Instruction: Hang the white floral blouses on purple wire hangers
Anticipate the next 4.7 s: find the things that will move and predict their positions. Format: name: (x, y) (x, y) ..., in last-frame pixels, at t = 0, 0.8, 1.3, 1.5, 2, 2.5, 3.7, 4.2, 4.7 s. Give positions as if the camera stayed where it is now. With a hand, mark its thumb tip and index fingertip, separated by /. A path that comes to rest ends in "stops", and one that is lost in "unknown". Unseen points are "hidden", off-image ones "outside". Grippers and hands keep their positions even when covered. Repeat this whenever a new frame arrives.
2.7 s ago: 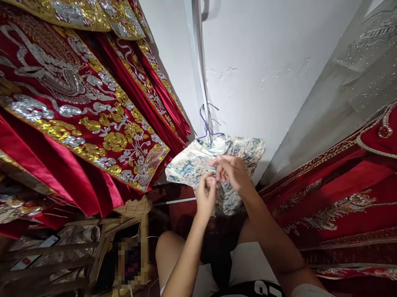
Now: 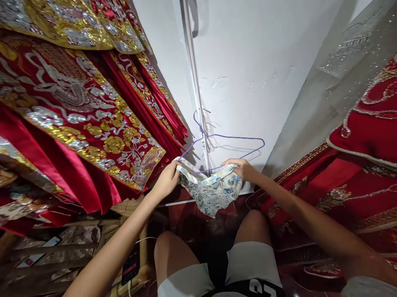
white floral blouse: (210, 189) (214, 176) (207, 182) (211, 171) (185, 227) (201, 174) (204, 174) (210, 173) (207, 176)
purple wire hanger: (212, 148) (205, 138) (198, 135) (198, 135) (159, 182) (212, 132) (203, 141) stops
right hand: (233, 169)/(221, 166) (246, 142)/(244, 145) (241, 149)/(232, 152) (252, 126)/(241, 129) (202, 196)/(195, 163) (231, 156)/(239, 132) (209, 208)/(210, 219) (212, 141)/(209, 150) (210, 153)/(209, 163)

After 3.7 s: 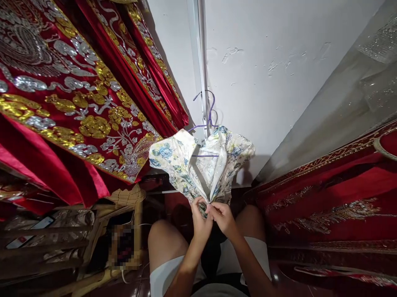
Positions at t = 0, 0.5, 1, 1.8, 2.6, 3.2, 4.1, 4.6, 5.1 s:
white floral blouse: (203, 169) (211, 169) (208, 174) (210, 186) (209, 197) (205, 179) (212, 180) (211, 177) (210, 175)
purple wire hanger: (207, 135) (207, 135) (207, 135) (207, 135) (207, 135) (207, 135) (218, 136) (213, 132) (209, 129)
left hand: (209, 207)/(201, 200) (215, 205)/(216, 201) (207, 141)/(209, 143) (183, 180)/(185, 181) (185, 198)/(183, 198) (166, 163)/(167, 166) (187, 148)/(190, 146) unknown
right hand: (207, 206)/(207, 217) (217, 134)/(213, 144) (214, 148)/(212, 159) (216, 190)/(213, 201) (216, 167)/(213, 165) (240, 159)/(230, 156) (252, 156)/(254, 141) unknown

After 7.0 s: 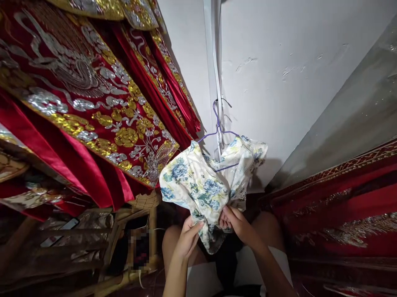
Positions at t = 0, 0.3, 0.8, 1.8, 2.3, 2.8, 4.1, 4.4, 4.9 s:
white floral blouse: (210, 186) (212, 183) (219, 173) (228, 172) (218, 171) (235, 202) (222, 193) (225, 191) (226, 179)
purple wire hanger: (219, 144) (219, 144) (219, 144) (219, 144) (219, 144) (219, 144) (231, 148) (231, 147) (217, 137)
left hand: (205, 219)/(205, 210) (211, 217)/(210, 210) (224, 214)/(219, 210) (229, 161)/(230, 163) (168, 175)/(169, 172) (221, 200)/(221, 205) (185, 161)/(190, 157) (191, 158)/(192, 161) unknown
right hand: (223, 206)/(222, 223) (223, 206)/(224, 215) (226, 213)/(227, 224) (231, 163)/(229, 173) (226, 199)/(229, 210) (231, 192)/(225, 201) (255, 171)/(243, 171) (257, 171)/(244, 160) (264, 144)/(266, 150)

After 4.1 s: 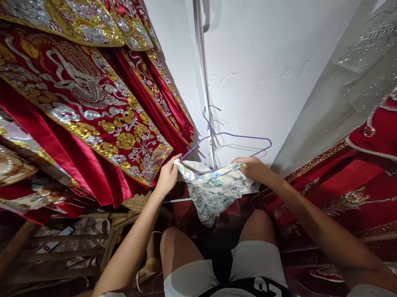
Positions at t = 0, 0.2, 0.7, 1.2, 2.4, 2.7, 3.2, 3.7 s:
white floral blouse: (212, 188) (214, 186) (216, 176) (215, 181) (201, 186) (201, 175) (210, 179) (209, 170)
purple wire hanger: (218, 147) (219, 147) (207, 138) (208, 138) (215, 146) (203, 138) (210, 140) (210, 140)
right hand: (241, 167)/(231, 168) (242, 167)/(231, 158) (247, 143)/(250, 148) unknown

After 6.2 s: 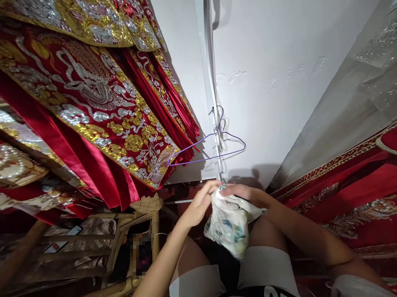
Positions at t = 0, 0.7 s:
white floral blouse: (230, 219) (218, 190)
left hand: (208, 197)/(222, 186) (189, 187)/(184, 195)
right hand: (213, 193)/(218, 201) (233, 155)/(227, 154)

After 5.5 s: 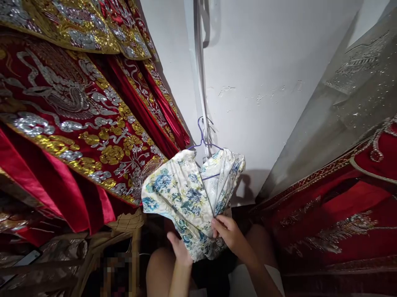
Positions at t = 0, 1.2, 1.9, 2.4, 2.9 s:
white floral blouse: (192, 198) (208, 184) (204, 184) (201, 179) (210, 192)
right hand: (210, 218)/(214, 231) (205, 218)/(210, 233) (207, 155)/(205, 167) (204, 181)/(213, 192) (218, 210)/(223, 225)

